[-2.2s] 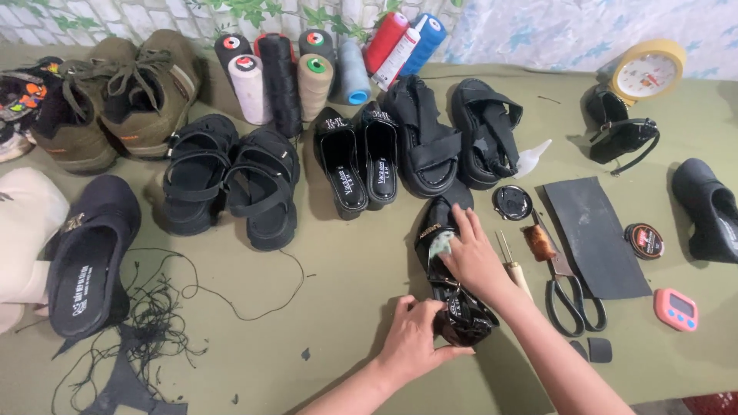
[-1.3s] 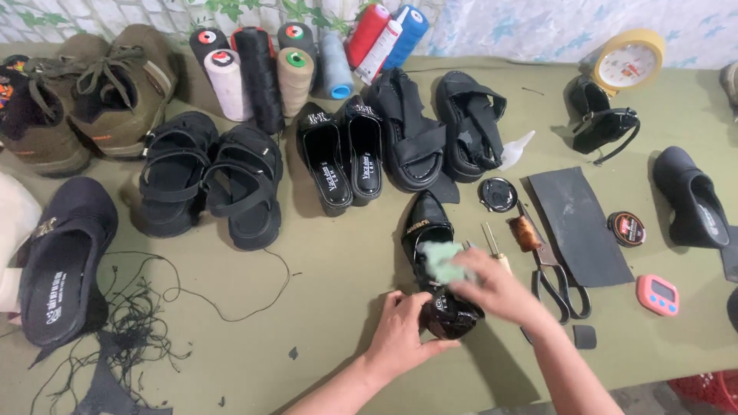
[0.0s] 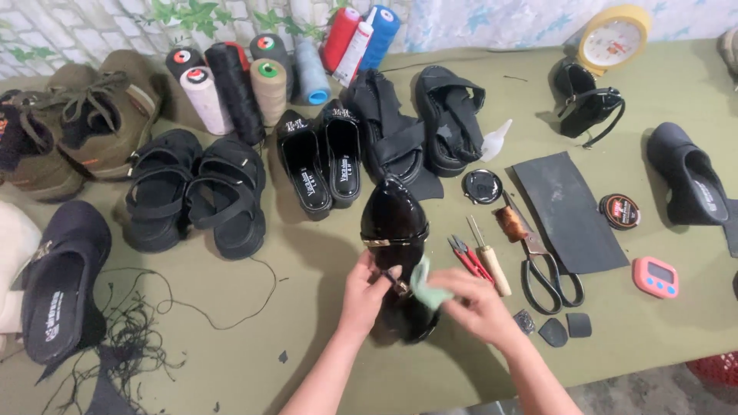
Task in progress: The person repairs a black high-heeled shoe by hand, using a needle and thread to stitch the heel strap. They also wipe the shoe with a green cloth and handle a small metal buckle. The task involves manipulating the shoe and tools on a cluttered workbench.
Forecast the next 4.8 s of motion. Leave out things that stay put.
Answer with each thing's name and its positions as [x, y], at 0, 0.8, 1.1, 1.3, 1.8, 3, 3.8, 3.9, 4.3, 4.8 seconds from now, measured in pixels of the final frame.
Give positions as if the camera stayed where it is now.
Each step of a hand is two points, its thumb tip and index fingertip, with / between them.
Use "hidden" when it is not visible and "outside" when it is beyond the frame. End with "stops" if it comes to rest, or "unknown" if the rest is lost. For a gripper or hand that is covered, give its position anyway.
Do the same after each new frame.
black patent high-heeled shoe: [398, 259] [405, 264] [406, 262] [410, 258] [513, 208] [511, 104] stops
black patent high-heeled shoe: [583, 101] [583, 101] [583, 101] [583, 101] [583, 101] [583, 101] [626, 98] [633, 97] [453, 251] [394, 273]
green cloth: [427, 286] [571, 232] stops
left hand: [397, 269]/[392, 247] [406, 284]/[402, 258] [408, 284]/[403, 255] [410, 282]/[400, 251] [420, 286]/[412, 250] [426, 284]/[422, 253] [423, 290]/[420, 259] [421, 284]/[418, 255] [374, 271]/[347, 244] [380, 306]/[373, 265]
right hand: [454, 293]/[437, 280] [485, 289]/[485, 242] [432, 352]/[437, 264] [427, 334]/[435, 263] [547, 250]/[541, 212] [585, 98]/[637, 76] unknown

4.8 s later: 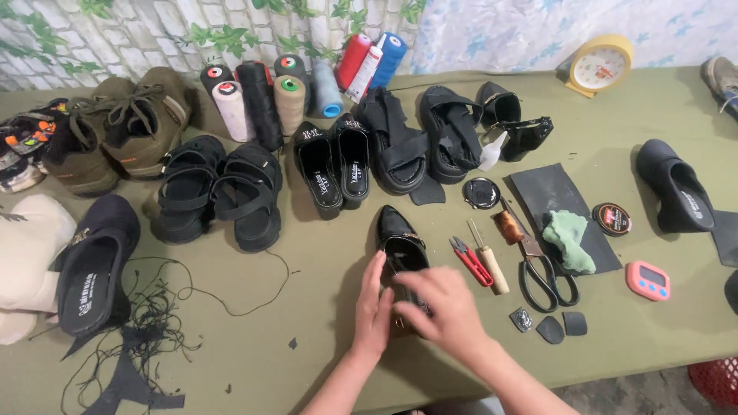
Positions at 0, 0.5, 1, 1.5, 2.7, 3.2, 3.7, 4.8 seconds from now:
black patent high-heeled shoe: [402, 259] [408, 277] [409, 274] [407, 275] [402, 274] [383, 289] [380, 291] [376, 283]
green cloth: [568, 239] [568, 239] [568, 239] [568, 239] [568, 239] [568, 239] [583, 231] [424, 280]
left hand: [389, 290]/[383, 256] [441, 354]/[417, 323] [421, 330]/[412, 326] [407, 331]/[396, 332] [377, 298]/[381, 284] [355, 300]/[366, 281] [396, 353]/[337, 301] [345, 251]/[339, 233]
right hand: [400, 304]/[403, 278] [437, 300]/[428, 297] [471, 295]/[460, 295] [453, 320]/[443, 301] [419, 318]/[424, 330] [505, 260]/[509, 248] [586, 237]/[592, 230] [435, 300]/[434, 284]

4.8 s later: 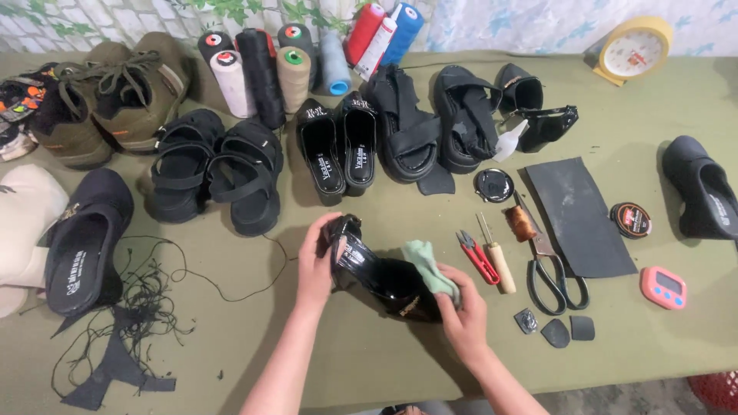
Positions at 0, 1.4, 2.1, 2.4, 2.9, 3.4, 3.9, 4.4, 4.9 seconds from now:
black patent high-heeled shoe: [381, 277] [405, 261] [408, 262] [410, 264] [409, 261] [408, 263] stops
green cloth: [430, 271] [449, 317] [438, 300] [458, 318] [438, 309] [594, 245] [582, 246] stops
small brown polish sponge: [520, 222] [520, 222] [520, 222] [520, 222] [520, 222] [520, 222] [512, 190] [452, 294] [439, 313]
left hand: [347, 240]/[342, 219] [376, 238]/[364, 222] [400, 253]/[382, 224] [398, 249]/[382, 223] [398, 249]/[380, 223] [397, 242]/[377, 224] [395, 243]/[373, 221] [402, 258]/[395, 244] [398, 256]/[384, 234]
right hand: [442, 293]/[441, 276] [446, 328]/[448, 308] [439, 317]/[442, 283] [468, 334]/[459, 308] [460, 329]/[448, 315] [534, 228]/[551, 208] [512, 198]/[515, 192] [462, 297]/[459, 292] [441, 317]/[440, 309]

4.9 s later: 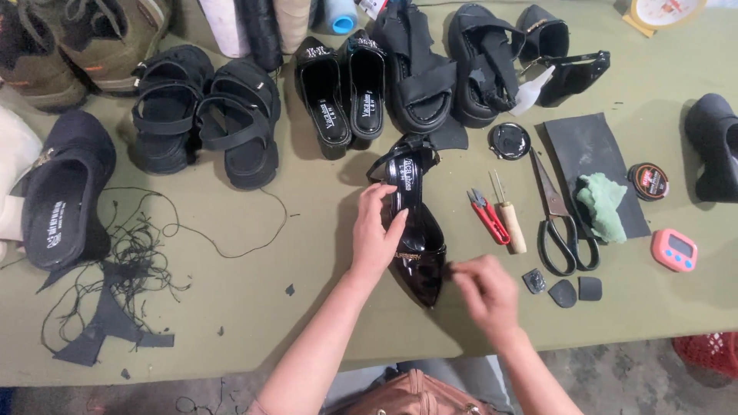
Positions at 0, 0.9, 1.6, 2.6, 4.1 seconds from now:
small brown polish sponge: [450, 271] [454, 260] [451, 261] [457, 241] [442, 228]
left hand: [406, 211]/[393, 188] [405, 211]/[392, 184] [401, 211]/[394, 188] [406, 209]/[395, 180] [386, 195]/[389, 179]
right hand: [451, 274]/[450, 267] [456, 263]/[458, 262] [457, 267]/[460, 266] [456, 241]/[460, 238] [434, 237]/[438, 221]

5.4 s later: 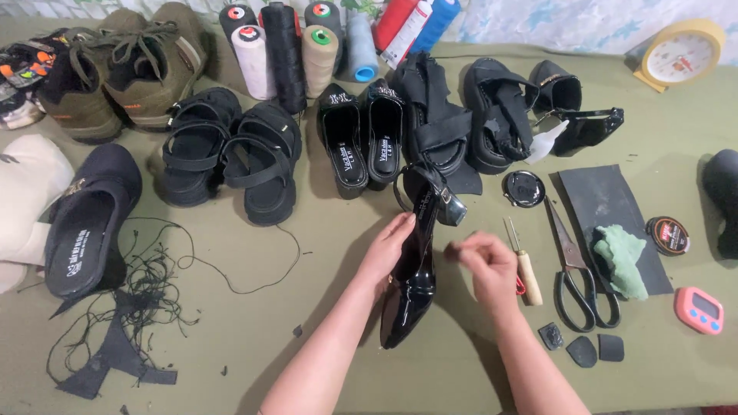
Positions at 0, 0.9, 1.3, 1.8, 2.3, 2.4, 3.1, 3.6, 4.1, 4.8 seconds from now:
black patent high-heeled shoe: [415, 256] [410, 254] [416, 260] [401, 244] [395, 236] [393, 240] [377, 235] [378, 236] [373, 237] [413, 279]
small brown polish sponge: [454, 250] [443, 251] [443, 259] [445, 253] [444, 265] [449, 247] [451, 238] [464, 237] [439, 270] [450, 247]
left hand: [416, 220]/[415, 214] [407, 218]/[410, 214] [417, 223]/[420, 218] [399, 214]/[387, 205] [398, 213]/[376, 206] [390, 211]/[367, 204] [361, 209]/[345, 208] [372, 256]/[325, 238] [350, 247]/[307, 175] [370, 294]/[356, 244]
right hand: [447, 250]/[449, 242] [440, 255]/[441, 248] [442, 257]/[445, 247] [448, 255]/[450, 248] [445, 258]/[448, 252] [451, 247]/[454, 241] [454, 240]/[457, 231] [466, 236]/[467, 233] [445, 266]/[444, 263] [461, 243]/[459, 242]

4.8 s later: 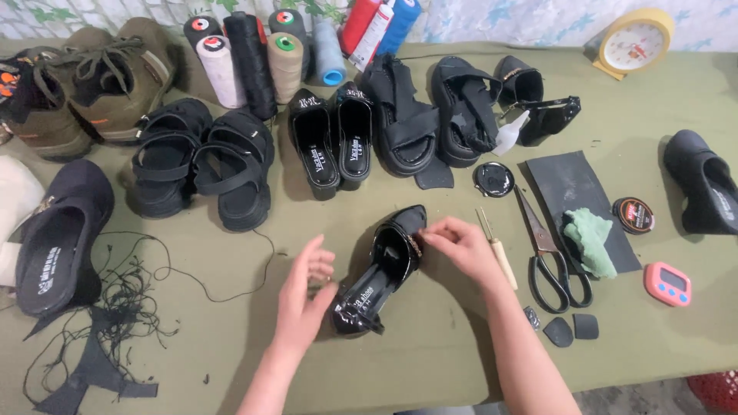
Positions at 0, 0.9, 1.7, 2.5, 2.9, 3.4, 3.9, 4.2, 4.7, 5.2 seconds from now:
black patent high-heeled shoe: [383, 271] [382, 270] [381, 273] [383, 275] [382, 274] [378, 268] [377, 267] [380, 268] [372, 260] [376, 263]
small brown polish sponge: [420, 239] [434, 207] [476, 183] [424, 213] [426, 210] [431, 205] [512, 182] [506, 182] [432, 220] [424, 213]
left hand: [341, 288]/[326, 241] [378, 234]/[384, 217] [377, 243]/[388, 218] [377, 243]/[390, 220] [376, 242]/[389, 220] [372, 236]/[383, 210] [376, 241]/[384, 209] [377, 239]/[383, 207] [377, 226]/[381, 199] [379, 228]/[382, 199]
right hand: [430, 233]/[428, 233] [439, 211]/[435, 203] [476, 189]/[476, 184] [425, 210]/[426, 204] [420, 207]/[420, 204] [432, 205]/[431, 199] [513, 182]/[518, 176] [512, 184]/[514, 177] [431, 214]/[436, 206] [426, 212]/[429, 205]

